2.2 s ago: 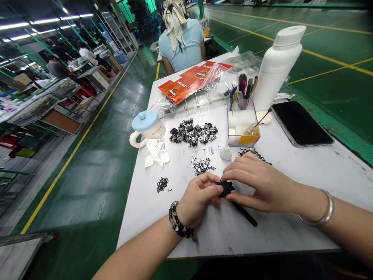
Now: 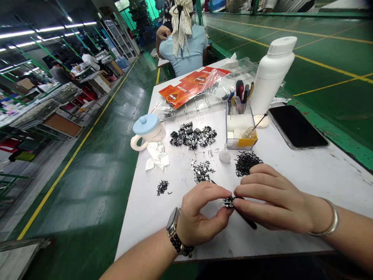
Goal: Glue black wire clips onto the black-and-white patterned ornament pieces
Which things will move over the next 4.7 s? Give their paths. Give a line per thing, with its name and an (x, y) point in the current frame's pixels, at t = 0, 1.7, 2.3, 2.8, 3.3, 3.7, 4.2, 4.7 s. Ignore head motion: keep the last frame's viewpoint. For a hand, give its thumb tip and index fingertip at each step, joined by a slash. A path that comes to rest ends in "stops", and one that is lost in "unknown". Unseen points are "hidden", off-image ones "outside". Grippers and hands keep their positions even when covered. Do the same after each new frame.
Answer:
black-and-white patterned ornament piece: (229, 201) (192, 153) (192, 146) (188, 154) stops
black-and-white patterned ornament piece: hidden hidden hidden (187, 152) (193, 152) (206, 157) (214, 171) (222, 189)
small white glue bottle: (225, 155) (225, 155) (225, 155) (224, 155) (227, 157) (228, 165) (252, 155) (267, 176)
left hand: (226, 210)/(234, 195) (201, 153)/(197, 147) (193, 149)/(192, 143) (190, 151)/(192, 150) (196, 155)/(197, 148) (210, 160)/(211, 154) (219, 179)/(219, 167) (227, 198)/(224, 184)
right hand: (246, 206)/(235, 206) (309, 109)/(302, 105) (234, 158)/(232, 153) (223, 157)/(229, 146) (225, 160)/(230, 155) (228, 169)/(240, 168) (253, 151)/(254, 151) (260, 176)/(262, 167)

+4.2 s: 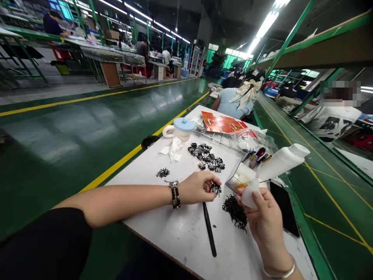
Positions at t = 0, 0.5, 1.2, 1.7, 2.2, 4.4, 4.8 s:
black-and-white patterned ornament piece: (215, 188) (212, 204) (212, 206) (212, 207) (212, 207) (212, 209) (212, 223)
small white glue bottle: (251, 194) (256, 209) (244, 209) (243, 210) (244, 212) hidden (224, 187)
left hand: (215, 196)/(220, 187) (213, 213)/(215, 203) (214, 215)/(215, 204) (214, 216)/(215, 205) (214, 216)/(215, 206) (214, 218)/(215, 208) (211, 232)/(218, 222)
right hand: (254, 191)/(252, 195) (252, 207)/(254, 204) (237, 212)/(241, 202) (236, 214)/(240, 200) (236, 213)/(239, 203) unknown

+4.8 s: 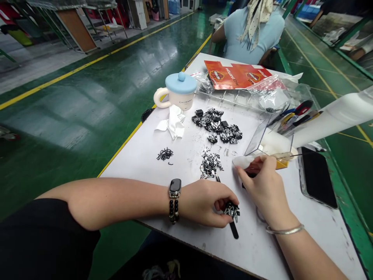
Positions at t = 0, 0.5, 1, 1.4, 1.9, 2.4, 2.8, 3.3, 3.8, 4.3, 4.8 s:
black-and-white patterned ornament piece: (231, 210) (232, 220) (235, 199) (234, 197) (232, 185) (232, 185) (232, 187) stops
tiny black-and-white clip: hidden (220, 167) (237, 178) (238, 176) (238, 178) (244, 183) (243, 189) (241, 190) (240, 192) (238, 191) (235, 192)
left hand: (231, 222)/(238, 208) (231, 228)/(239, 217) (237, 211)/(241, 192) (236, 209)/(240, 190) (236, 197)/(236, 179) (235, 197)/(238, 179) (235, 199)/(243, 179) (237, 202)/(240, 178) (237, 204)/(235, 180) (238, 203)/(236, 181) (234, 204)/(237, 181)
right hand: (238, 167)/(255, 165) (223, 172)/(224, 170) (242, 177)/(239, 181) (241, 176)/(240, 178) (244, 183)/(240, 178) (249, 187)/(246, 180) (244, 194)/(245, 188) (240, 194)/(241, 190) (240, 195)/(241, 191) (238, 194)/(239, 192) (236, 194)/(238, 194)

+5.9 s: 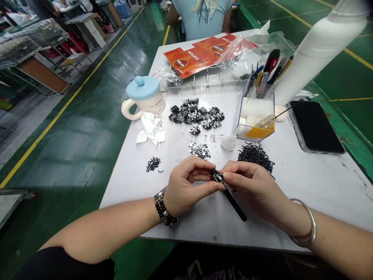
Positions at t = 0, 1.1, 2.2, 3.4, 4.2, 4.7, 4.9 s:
black-and-white patterned ornament piece: (217, 177) (216, 173) (218, 177) (212, 164) (215, 168) stops
left hand: (224, 192)/(215, 169) (222, 190)/(214, 168) (223, 192)/(215, 171) (216, 175)/(214, 157) (215, 171)/(210, 164) stops
right hand: (222, 177)/(224, 179) (221, 176)/(219, 172) (223, 179)/(222, 179) (229, 184)/(217, 171) (229, 184)/(217, 173) unknown

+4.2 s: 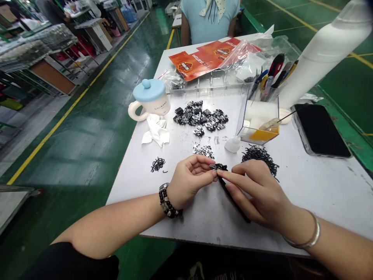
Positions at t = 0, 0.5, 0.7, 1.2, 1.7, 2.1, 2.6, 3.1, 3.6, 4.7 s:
black-and-white patterned ornament piece: (220, 169) (220, 171) (220, 171) (216, 167) (214, 164) (217, 168) (219, 171) (221, 172) (220, 170) (219, 169)
black tweezers: (233, 198) (233, 198) (233, 198) (233, 198) (269, 189) (262, 165) (262, 161) (262, 157) stops
left hand: (220, 172)/(214, 165) (219, 173)/(215, 166) (219, 173)/(215, 165) (216, 168)/(211, 161) (213, 165)/(209, 160) (217, 169)/(212, 164) (220, 172)/(215, 166) (221, 174)/(217, 167) (219, 172)/(215, 166) (218, 170)/(215, 164)

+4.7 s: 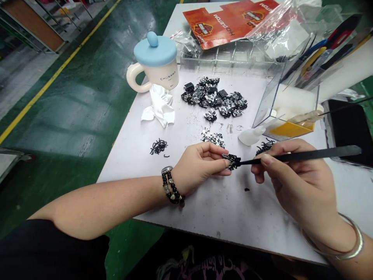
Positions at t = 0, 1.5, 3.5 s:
black tweezers: (300, 156) (294, 153) (321, 178)
right hand: (264, 159)/(273, 157) (264, 155)/(275, 153) (282, 182)/(293, 187)

